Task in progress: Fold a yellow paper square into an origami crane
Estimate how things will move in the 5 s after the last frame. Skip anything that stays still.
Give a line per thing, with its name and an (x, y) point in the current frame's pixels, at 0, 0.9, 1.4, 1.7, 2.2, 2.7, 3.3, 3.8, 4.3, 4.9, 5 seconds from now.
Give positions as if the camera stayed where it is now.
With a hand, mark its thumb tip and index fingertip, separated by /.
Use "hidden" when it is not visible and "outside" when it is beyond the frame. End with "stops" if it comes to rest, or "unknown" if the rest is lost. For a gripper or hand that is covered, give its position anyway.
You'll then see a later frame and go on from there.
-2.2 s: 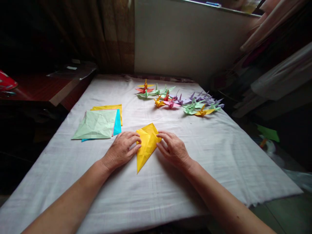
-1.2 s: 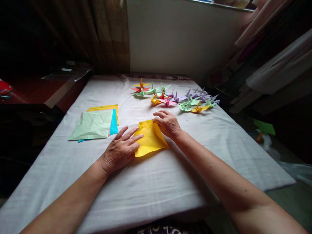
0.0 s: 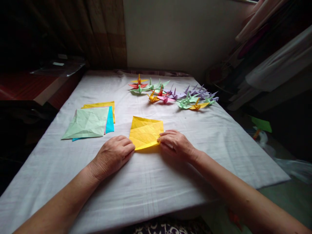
left hand: (133, 150)/(131, 153) (133, 147)/(134, 147) (134, 149)/(139, 147) (135, 150)/(140, 147) (134, 151)/(139, 148) (135, 150)/(138, 148) (127, 153)/(131, 155) (119, 155)/(125, 156) (125, 126)/(135, 124) (130, 126)/(133, 127) (127, 128)/(129, 130)
right hand: (162, 143)/(160, 146) (155, 133)/(157, 136) (154, 132)/(156, 130) (146, 139)/(150, 126) (160, 138)/(166, 122) (145, 153)/(139, 138) (150, 150)/(150, 134) (150, 150)/(150, 135) (153, 147)/(151, 134) (152, 148)/(149, 144) (151, 148)/(149, 143)

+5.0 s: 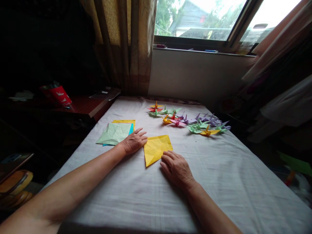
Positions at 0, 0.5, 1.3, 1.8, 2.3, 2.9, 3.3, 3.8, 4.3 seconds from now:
yellow origami paper: (156, 148) (153, 147) (151, 145) (153, 147) stops
left hand: (144, 142)/(145, 144) (143, 157)/(139, 158) (146, 157)/(144, 158) (153, 169)/(155, 158) (149, 155)/(153, 152) (150, 156)/(155, 153) (154, 167)/(158, 157) (154, 167)/(158, 157) (151, 172)/(157, 157)
right hand: (163, 162)/(161, 158) (157, 167)/(156, 162) (159, 159)/(157, 157) (163, 161)/(160, 159) (167, 157)/(164, 158) (168, 156)/(167, 158) (169, 155)/(167, 158) (169, 156)/(169, 157) (171, 158)/(170, 158)

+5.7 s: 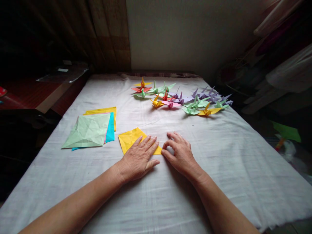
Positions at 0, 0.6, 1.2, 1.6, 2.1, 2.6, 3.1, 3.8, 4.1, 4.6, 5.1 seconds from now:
yellow origami paper: (136, 139) (143, 142) (144, 143) (143, 142) (139, 144) (135, 142) (139, 144) (143, 148) (149, 148) (148, 143) (149, 141)
left hand: (160, 162)/(159, 144) (144, 147)/(142, 131) (144, 147)/(141, 131) (143, 146)/(142, 131) (130, 144)/(132, 132) (124, 150)/(127, 141) (119, 152)/(130, 140) (133, 158)/(133, 160) (138, 165)/(140, 163) (135, 159)/(135, 151) (135, 146)/(136, 143)
right hand: (164, 151)/(163, 150) (164, 150)/(163, 150) (167, 147)/(162, 143) (148, 168)/(148, 147) (160, 161)/(160, 148) (150, 150)/(149, 139) (150, 150)/(146, 152) (154, 163)/(148, 158) (160, 160)/(158, 161) (163, 160)/(161, 162) (166, 155)/(166, 158)

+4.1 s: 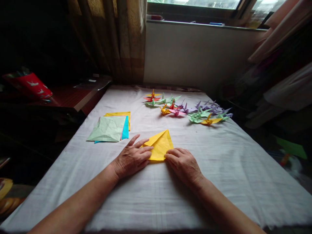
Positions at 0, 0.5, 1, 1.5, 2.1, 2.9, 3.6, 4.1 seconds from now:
left hand: (149, 159)/(150, 158) (146, 154)/(146, 148) (146, 143)/(147, 141) (156, 161)/(161, 153) (156, 162)/(161, 155) (149, 153)/(150, 151) (159, 153)/(160, 155) (159, 153)/(160, 154)
right hand: (168, 157)/(165, 158) (170, 157)/(168, 159) (173, 153)/(173, 156) (172, 155)/(168, 154) (171, 161)/(167, 158) (179, 163)/(173, 160) (179, 159)/(174, 157) (170, 134)/(169, 135)

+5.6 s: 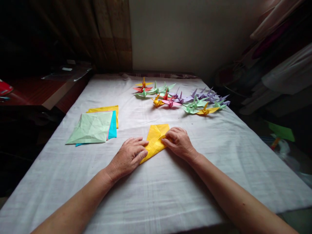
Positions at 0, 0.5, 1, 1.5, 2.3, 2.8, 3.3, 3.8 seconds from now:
yellow origami paper: (155, 140) (155, 139) (154, 138) (158, 138) (153, 144) (157, 137) (149, 137) (144, 136)
left hand: (145, 152)/(148, 154) (147, 157)/(150, 152) (148, 157)/(153, 153) (148, 157)/(152, 153) (148, 157)/(152, 154) (148, 157)/(152, 154) (141, 151)/(148, 146) (133, 141)/(138, 136)
right hand: (163, 138)/(166, 141) (162, 138)/(165, 139) (153, 149)/(159, 138) (173, 137)/(175, 131) (152, 135)/(148, 128) (165, 151)/(164, 146) (154, 150)/(153, 141) (149, 147)/(149, 140)

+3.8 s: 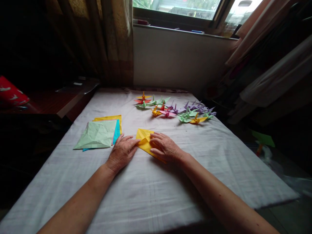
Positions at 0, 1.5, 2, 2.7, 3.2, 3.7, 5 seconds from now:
yellow origami paper: (146, 142) (154, 152) (149, 144) stops
left hand: (136, 146)/(140, 142) (146, 172)/(152, 168) (149, 162)/(151, 153) (142, 158)/(145, 155) (140, 149)/(145, 140) (152, 162)/(154, 152) (145, 164)/(150, 155)
right hand: (150, 151)/(150, 145) (163, 138)/(162, 137) (154, 170)/(152, 163) (163, 157)/(162, 159) (164, 152)/(165, 155) (165, 151)/(166, 155) (169, 155)/(170, 143)

